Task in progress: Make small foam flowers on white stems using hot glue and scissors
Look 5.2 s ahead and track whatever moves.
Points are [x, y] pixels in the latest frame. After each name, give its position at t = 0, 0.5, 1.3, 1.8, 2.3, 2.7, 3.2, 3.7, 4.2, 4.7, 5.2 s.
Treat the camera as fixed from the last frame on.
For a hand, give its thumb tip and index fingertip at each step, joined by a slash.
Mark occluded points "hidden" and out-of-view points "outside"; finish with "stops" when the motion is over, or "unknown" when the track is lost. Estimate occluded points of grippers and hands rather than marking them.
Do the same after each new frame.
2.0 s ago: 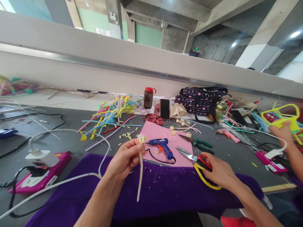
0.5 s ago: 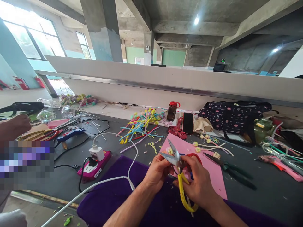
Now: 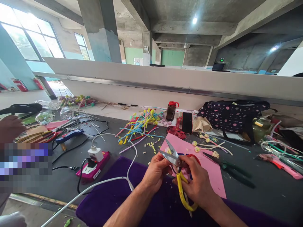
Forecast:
small foam flower on a white stem: [175, 170] [175, 172] [174, 175] [174, 175] [173, 175] [171, 175] [173, 177] [173, 181] [173, 180] [172, 179] [170, 177]
left hand: [174, 159]/[173, 158] [173, 158]/[172, 158] [172, 158]/[170, 158] [171, 157]/[169, 158] [169, 155]/[167, 156] [168, 153]/[167, 156] [169, 155]/[170, 158] [169, 157]/[170, 159] [170, 156]/[169, 159] [169, 155]/[168, 159] [168, 153]/[167, 157]

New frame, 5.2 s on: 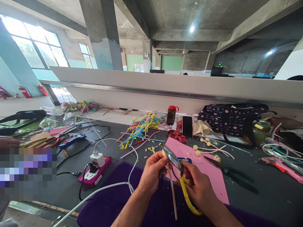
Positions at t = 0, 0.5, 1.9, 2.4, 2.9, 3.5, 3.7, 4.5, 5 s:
small foam flower on a white stem: [172, 182] [170, 180] [167, 184] [167, 184] [166, 183] [166, 184] [166, 184] [167, 184] [170, 188]
scissors with yellow and red handles: [181, 171] [183, 170] [182, 171] [182, 170] [182, 170] [182, 170] [183, 170] [228, 194] [225, 196]
left hand: [169, 157]/[168, 161] [167, 155]/[168, 159] [168, 159]/[167, 162] [169, 159]/[167, 162] [169, 159]/[167, 161] [169, 158]/[167, 161] [169, 158]/[167, 161] [177, 170]/[177, 176] [189, 176]/[188, 184]
right hand: [180, 180]/[181, 164] [181, 180]/[182, 163] [181, 180]/[183, 163] [182, 180]/[183, 163] [181, 179]/[183, 163] [182, 179]/[183, 163] [182, 180]/[183, 162] [230, 202]/[226, 185] [231, 197]/[223, 186]

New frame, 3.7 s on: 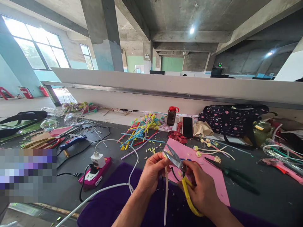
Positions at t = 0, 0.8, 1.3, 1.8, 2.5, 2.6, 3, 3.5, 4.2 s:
small foam flower on a white stem: [167, 185] [167, 185] [171, 189] [180, 188] [185, 191] stops
scissors with yellow and red handles: [183, 172] [229, 196] [226, 197] [235, 196] stops
left hand: [169, 159]/[167, 162] [177, 171]/[178, 177] [190, 177]/[189, 185] [201, 173]/[199, 181] stops
right hand: [182, 181]/[184, 163] [231, 203]/[227, 187] [232, 199]/[224, 187] [205, 181]/[197, 163] [202, 182]/[196, 166] [201, 181]/[196, 167] [201, 181]/[195, 168] [205, 174]/[201, 163] [204, 174]/[197, 164]

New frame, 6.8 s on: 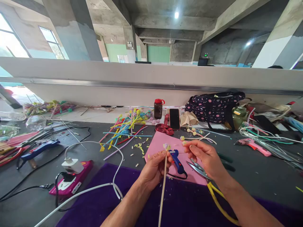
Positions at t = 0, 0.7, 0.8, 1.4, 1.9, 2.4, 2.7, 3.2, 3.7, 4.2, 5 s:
small foam flower on a white stem: [165, 178] [160, 181] [161, 182] [161, 183] [156, 187] [166, 184] [171, 180] [170, 183] [169, 183] [173, 186] [177, 191]
scissors with yellow and red handles: [209, 180] [209, 180] [209, 180] [209, 180] [209, 180] [215, 182] [219, 188] [197, 179] [189, 171] [185, 178] [187, 180]
left hand: [168, 153]/[170, 157] [161, 152]/[162, 156] [162, 153]/[164, 157] [165, 156]/[166, 163] [166, 157]/[167, 163] [168, 156]/[171, 160] [165, 155]/[168, 159] [166, 156]/[169, 163] [165, 157]/[168, 163] [169, 162]/[173, 169] [172, 166]/[176, 172]
right hand: [190, 148]/[184, 147] [166, 172]/[162, 172] [172, 161]/[168, 160] [173, 157]/[170, 153] [212, 182]/[208, 176] [226, 194]/[218, 175] [235, 195]/[225, 174] [195, 188]/[196, 160] [186, 177]/[189, 156] [188, 190]/[188, 162] [186, 190]/[188, 163]

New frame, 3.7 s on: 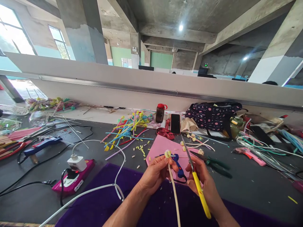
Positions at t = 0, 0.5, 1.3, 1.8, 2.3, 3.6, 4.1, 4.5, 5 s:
small foam flower on a white stem: [173, 183] [177, 186] [180, 191] [181, 191] [181, 191] [175, 185] stops
scissors with yellow and red handles: [193, 171] [189, 177] [190, 179] [190, 179] [190, 180] [193, 177] [186, 176] stops
left hand: [169, 158]/[172, 165] [173, 164]/[176, 170] [176, 167]/[179, 173] [176, 167]/[178, 175] [176, 166]/[178, 175] [173, 161]/[176, 167] stops
right hand: [187, 179]/[190, 160] [189, 192]/[190, 165] [187, 192]/[189, 166] [188, 192]/[190, 167] [187, 192]/[189, 168] [190, 189]/[194, 167] [183, 185]/[189, 165] [184, 183]/[190, 165] [184, 182]/[190, 165]

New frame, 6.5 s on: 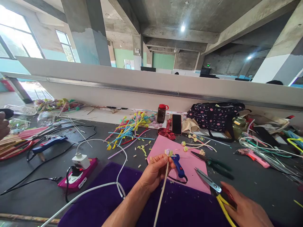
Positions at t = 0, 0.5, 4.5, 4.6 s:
small foam flower on a white stem: [164, 183] [169, 186] [175, 185] [175, 186]
right hand: [227, 202]/[220, 185] [216, 198]/[212, 188] [173, 164]/[170, 169] [172, 166]/[169, 171]

